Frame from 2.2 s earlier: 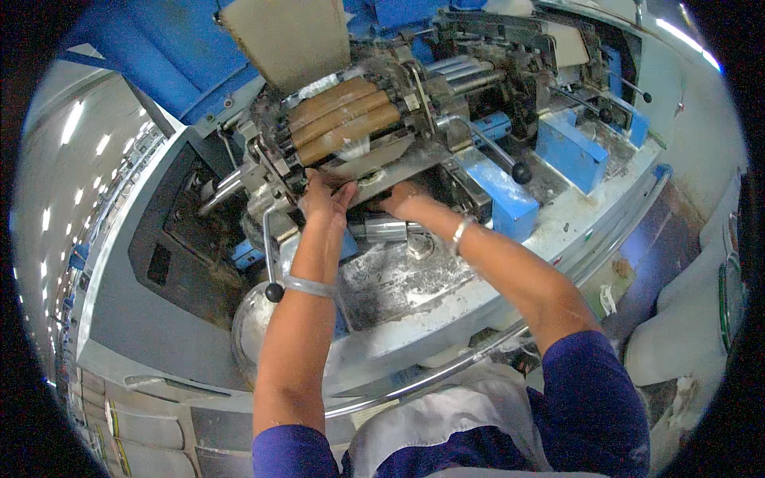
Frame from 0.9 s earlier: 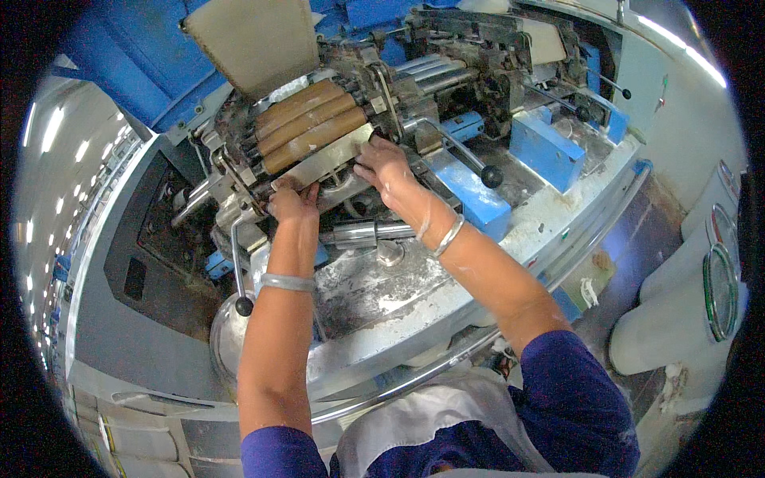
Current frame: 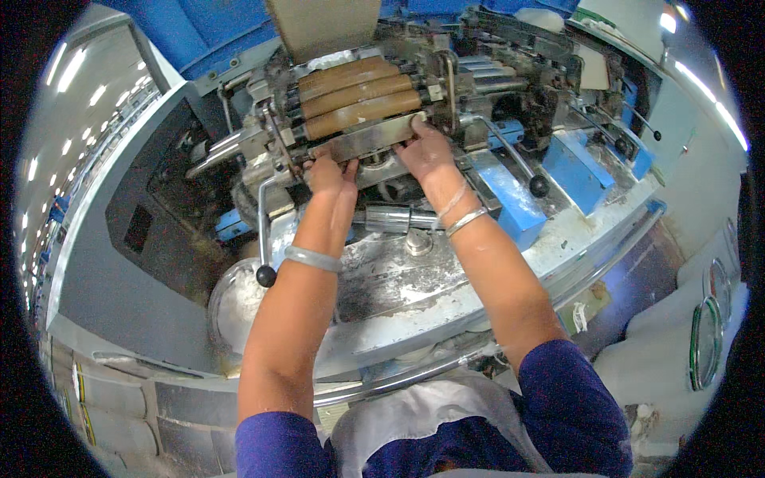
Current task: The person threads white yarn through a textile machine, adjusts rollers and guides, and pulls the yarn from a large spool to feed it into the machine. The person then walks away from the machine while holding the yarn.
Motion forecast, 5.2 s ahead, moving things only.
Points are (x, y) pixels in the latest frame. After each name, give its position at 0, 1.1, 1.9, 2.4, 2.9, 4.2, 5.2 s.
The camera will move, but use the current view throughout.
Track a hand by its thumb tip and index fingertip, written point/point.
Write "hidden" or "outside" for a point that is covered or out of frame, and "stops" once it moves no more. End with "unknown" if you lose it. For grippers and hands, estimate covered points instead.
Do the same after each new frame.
small round metal funnel: (417, 243) (417, 243) (414, 241) (417, 246) (416, 157) hidden hidden
left hand: (323, 148)/(328, 141) (311, 148)/(321, 139) (320, 135)/(322, 136) (318, 138)/(328, 137) (323, 137)/(327, 143) (188, 151)/(187, 143) (238, 170)/(249, 172)
right hand: (417, 115)/(409, 112) (412, 120)/(406, 117) (418, 247)/(419, 229) (425, 256)/(419, 236) (410, 164)/(419, 149) (394, 153)/(411, 124) (396, 153)/(410, 124)

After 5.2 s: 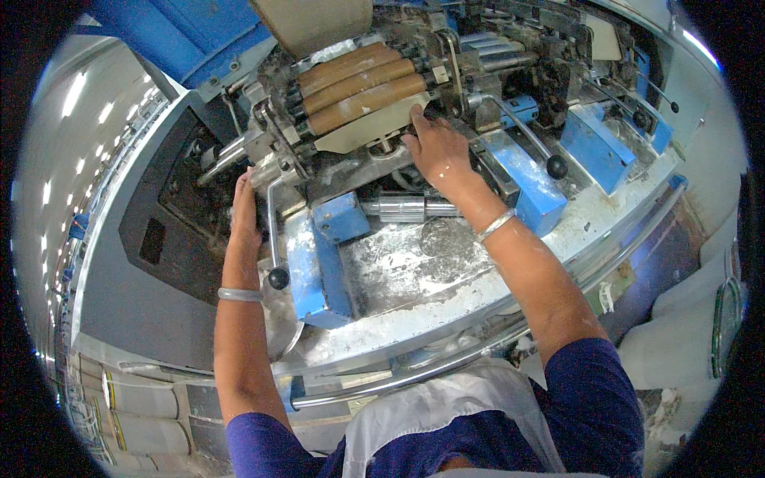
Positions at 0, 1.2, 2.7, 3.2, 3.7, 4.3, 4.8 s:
left hand: (248, 172)/(260, 173) (483, 166)/(470, 201) (493, 170)/(488, 209) (476, 156)/(485, 205) (474, 146)/(486, 193) (469, 121)/(485, 169) (453, 146)/(440, 139)
right hand: (407, 140)/(418, 109) (498, 151)/(508, 138) (507, 188)/(507, 154) (511, 207)/(508, 162) (500, 197)/(502, 184) (514, 170)/(500, 147) (463, 194)/(472, 185)

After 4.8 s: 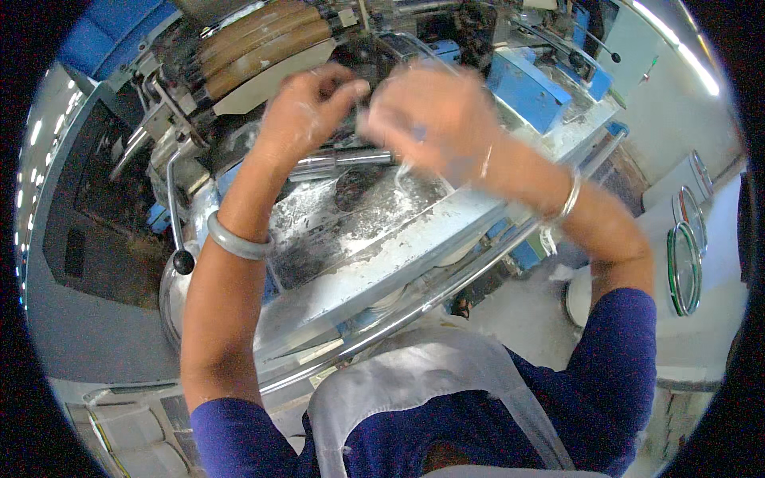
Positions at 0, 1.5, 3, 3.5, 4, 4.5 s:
chrome roller with shaft: (320, 164) (308, 133) stops
left hand: (361, 88)/(348, 84) (299, 49)/(293, 51) (271, 33)/(270, 40) (286, 45)/(281, 47) (253, 12)/(268, 7) unknown
right hand: (372, 135)/(383, 125) (335, 103)/(335, 112) (341, 142)/(353, 137) (343, 190)/(360, 176) (509, 243)/(513, 205) (507, 237)/(513, 208)

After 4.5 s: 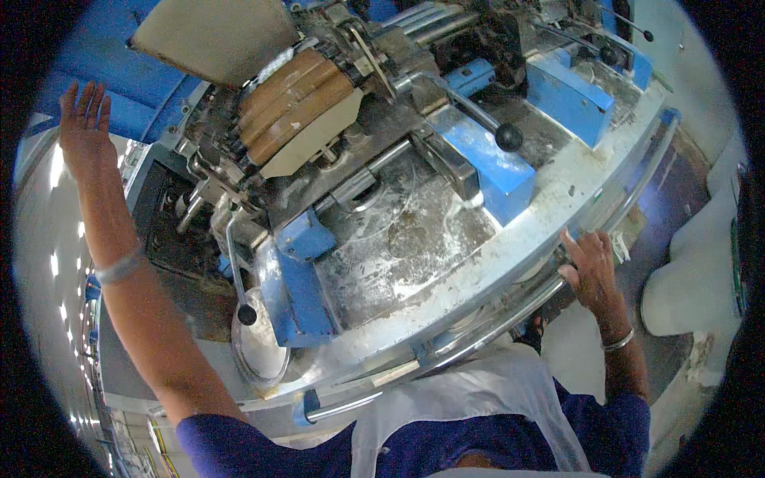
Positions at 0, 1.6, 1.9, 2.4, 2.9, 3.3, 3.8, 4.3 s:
beige cloth roller cover: (218, 38) (219, 39) (215, 28) (204, 30) (241, 51) (255, 83) (275, 101) (275, 101)
left hand: (68, 100)/(80, 87) (134, 47)/(143, 41) (137, 32)/(153, 23) (142, 29)/(158, 21) (137, 18)/(152, 12) (181, 61)/(194, 55) (241, 353)/(214, 292) (386, 393)/(382, 378)
right hand: (563, 266)/(569, 233) (564, 275)/(568, 240) (589, 260)/(584, 228) (220, 8)/outside unknown

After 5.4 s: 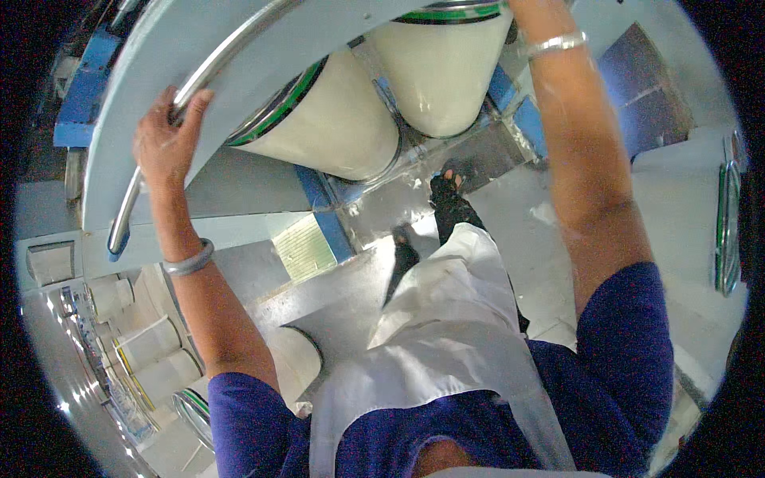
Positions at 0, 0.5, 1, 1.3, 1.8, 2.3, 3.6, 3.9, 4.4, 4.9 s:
green-rimmed can of coiled white yarn: (329, 119) (329, 119) (329, 119) (329, 119) (329, 119) (329, 131) (321, 290) (339, 327) (362, 366) (375, 375)
bunch of loose white yarn: hidden hidden hidden hidden hidden hidden (264, 279) (264, 279) (223, 350) (166, 305)
left hand: (212, 90)/(183, 102) (209, 80)/(179, 87) (175, 104)/(156, 109) (161, 112)/(157, 121) (271, 194)/(238, 169) (314, 276)/(309, 273) (467, 297)/(410, 304) (482, 330)/(434, 334) (495, 341)/(447, 353) (487, 340)/(455, 353)
right hand: outside (489, 210)/(491, 202) (525, 220)/(524, 218) (518, 186)/(515, 184) (285, 147)/(263, 134) (245, 144)/(239, 137) (453, 220)/(419, 214) (308, 418)/(277, 376) (230, 388)/(225, 373) (170, 369)/(172, 360)

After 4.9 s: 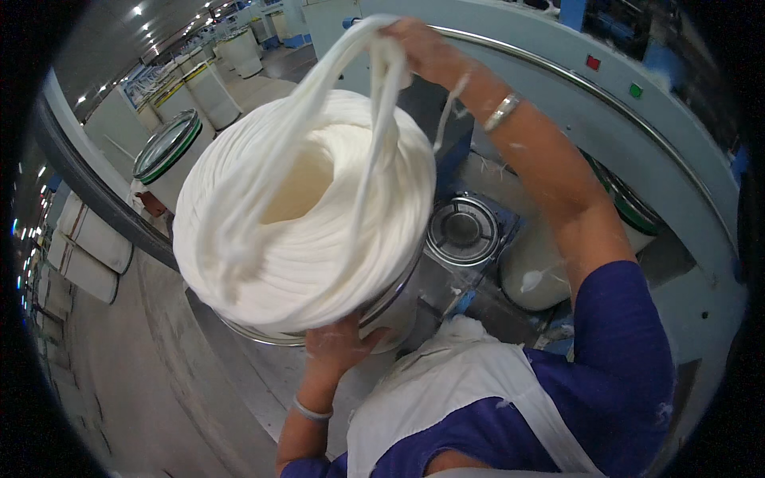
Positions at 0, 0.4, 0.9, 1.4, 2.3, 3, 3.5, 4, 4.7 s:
green-rimmed can of coiled white yarn: (313, 239) (343, 237) (376, 229) (414, 249) (352, 243) (347, 242) (347, 242) (317, 232) (341, 220)
bunch of loose white yarn: (377, 48) (418, 177) (471, 268) (541, 266) (510, 269) (546, 362) (517, 288) (510, 284) (599, 217)
left hand: (387, 330)/(364, 302) (385, 328)/(353, 306) (414, 314)/(406, 287) (534, 271)/(533, 252) (458, 268)/(450, 253) (492, 255)/(494, 269) (543, 306)/(533, 303) (382, 347)/(370, 316) (441, 372)/(447, 303)
right hand: (369, 34)/(360, 41) (412, 156)/(414, 155) (500, 260)/(483, 257) (559, 271)/(552, 247) (530, 238)/(523, 250) (549, 373)/(548, 369) (544, 252)/(496, 262) (518, 254)/(502, 255) (586, 175)/(597, 154)

